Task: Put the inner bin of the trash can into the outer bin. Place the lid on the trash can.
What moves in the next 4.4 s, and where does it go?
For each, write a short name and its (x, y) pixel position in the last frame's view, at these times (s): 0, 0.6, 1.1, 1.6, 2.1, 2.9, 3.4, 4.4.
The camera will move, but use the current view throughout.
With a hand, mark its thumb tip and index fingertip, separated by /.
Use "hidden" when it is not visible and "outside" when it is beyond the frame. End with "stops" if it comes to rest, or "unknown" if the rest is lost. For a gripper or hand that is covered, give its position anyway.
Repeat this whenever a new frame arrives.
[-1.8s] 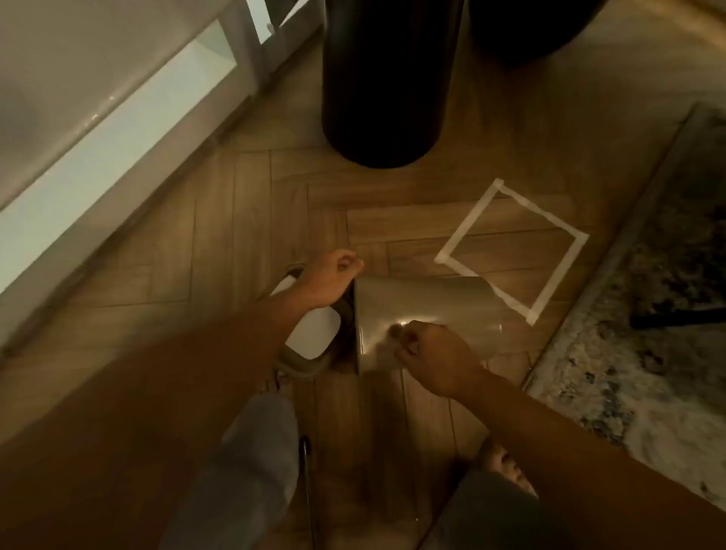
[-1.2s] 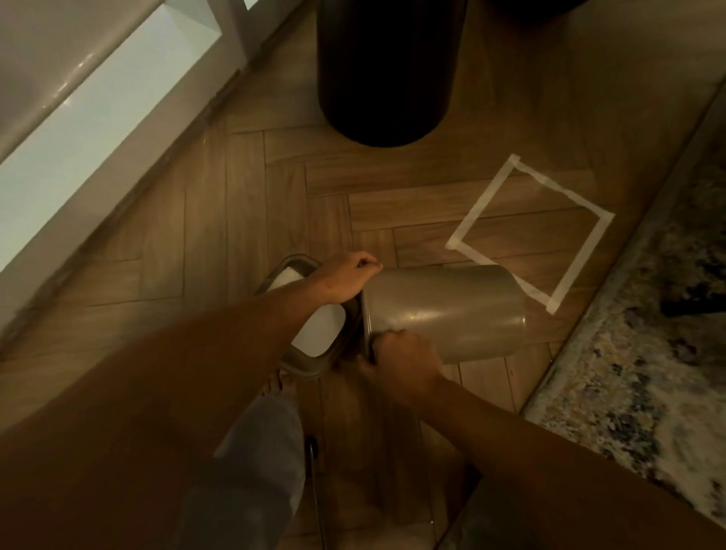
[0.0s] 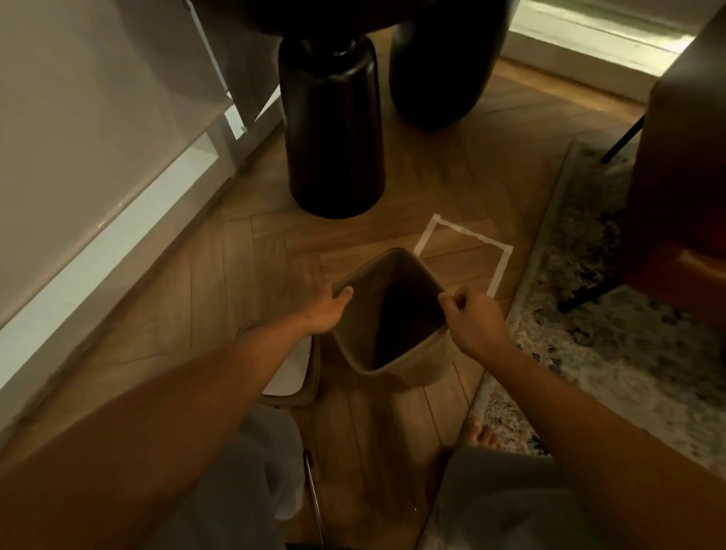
beige plastic trash bin: (395, 320) (410, 340) (441, 339) (445, 338) (442, 339) (433, 341) stops
beige lid with white swing flap: (284, 365) (284, 365) (284, 365) (284, 365) (284, 365) (284, 365) (276, 356) (277, 332)
left hand: (352, 284)/(342, 283) (385, 302)/(375, 287) (419, 340)/(410, 283) (410, 364)/(411, 292) (402, 364)/(412, 294) (305, 313)/(293, 293) (246, 329)/(244, 341) (240, 300)/(245, 308)
right hand: (443, 291)/(449, 312) (461, 345)/(459, 329) (465, 380)/(472, 347) (459, 382)/(467, 345) (452, 392)/(478, 341) (383, 292)/(387, 273) (320, 314)/(328, 307) (303, 315)/(307, 307)

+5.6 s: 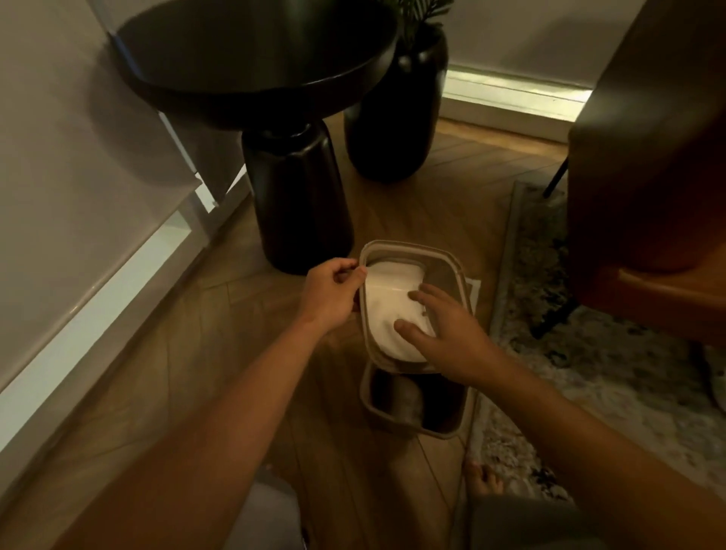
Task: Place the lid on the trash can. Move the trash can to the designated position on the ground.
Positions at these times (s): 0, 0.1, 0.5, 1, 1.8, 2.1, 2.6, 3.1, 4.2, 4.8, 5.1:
beige plastic trash bin: (413, 401) (413, 401) (413, 401) (413, 401) (413, 401) (413, 401) (413, 401) (413, 401) (413, 401) (408, 429) (416, 427)
beige lid with white swing flap: (413, 306) (430, 308) (434, 320) (441, 300) (423, 361) (421, 370) (421, 371) (423, 373) (424, 375) (427, 373) (431, 371)
left hand: (362, 268)/(361, 264) (379, 269)/(376, 266) (403, 275)/(398, 270) (402, 279)/(389, 299) (397, 344)/(384, 336) (394, 354)/(384, 337) (394, 352)/(387, 339) (397, 326)/(388, 306) (400, 340)/(391, 318) (400, 360)/(382, 342) (399, 360)/(386, 344)
right hand: (397, 322)/(410, 292) (389, 349)/(399, 315) (450, 310)/(437, 295) (502, 280)/(494, 268) (478, 399)/(485, 412) (469, 421)/(475, 431) (469, 425)/(467, 427) (481, 333)/(485, 325) (452, 349)/(465, 337) (439, 384)/(475, 363) (454, 381)/(479, 361)

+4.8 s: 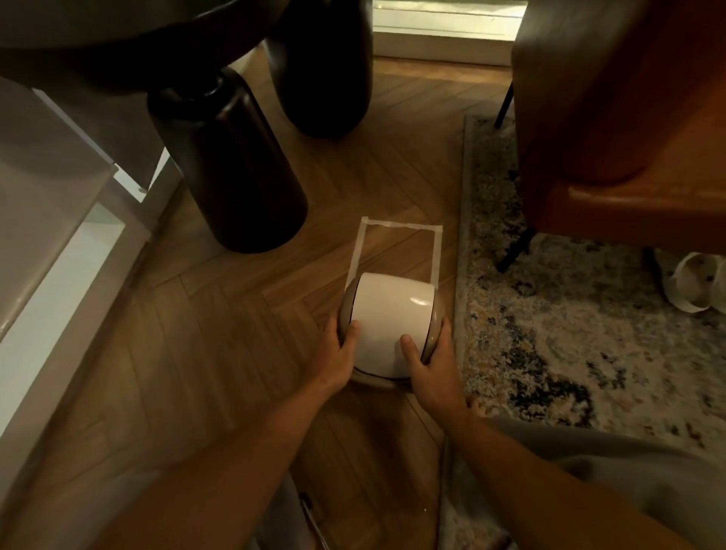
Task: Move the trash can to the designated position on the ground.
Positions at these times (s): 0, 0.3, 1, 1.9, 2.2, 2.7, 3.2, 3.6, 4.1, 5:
beige plastic trash bin: (381, 384) (390, 363) (389, 325) (392, 301) (395, 281) (397, 242) (401, 225) (401, 227) (399, 238) (399, 243)
beige lid with white swing flap: (390, 327) (394, 324) (391, 304) (396, 277) (399, 256) (404, 210) (405, 185) (408, 182) (407, 194) (406, 194)
left hand: (360, 320)/(343, 305) (359, 320)/(348, 306) (356, 298)/(348, 293) (366, 277)/(356, 266) (372, 258)/(358, 246) (389, 226)/(367, 202) (395, 217)/(376, 176) (394, 216)/(375, 178) (383, 230)/(369, 192) (379, 226)/(366, 200)
right hand: (403, 335)/(437, 308) (416, 330)/(440, 305) (414, 310)/(439, 287) (419, 286)/(442, 265) (419, 262)/(442, 245) (419, 217)/(439, 200) (412, 207)/(442, 175) (414, 206)/(438, 172) (419, 233)/(445, 178) (414, 230)/(438, 198)

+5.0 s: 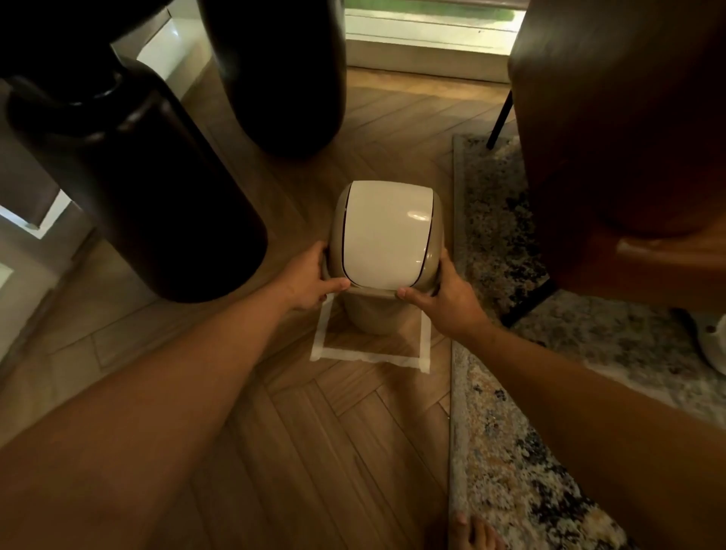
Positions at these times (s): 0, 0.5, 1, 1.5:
left hand: (349, 282)/(331, 245) (341, 288)/(317, 240) (340, 289)/(325, 249) (342, 290)/(323, 250)
right hand: (398, 291)/(429, 244) (415, 296)/(440, 242) (418, 292)/(433, 245) (419, 292)/(436, 242)

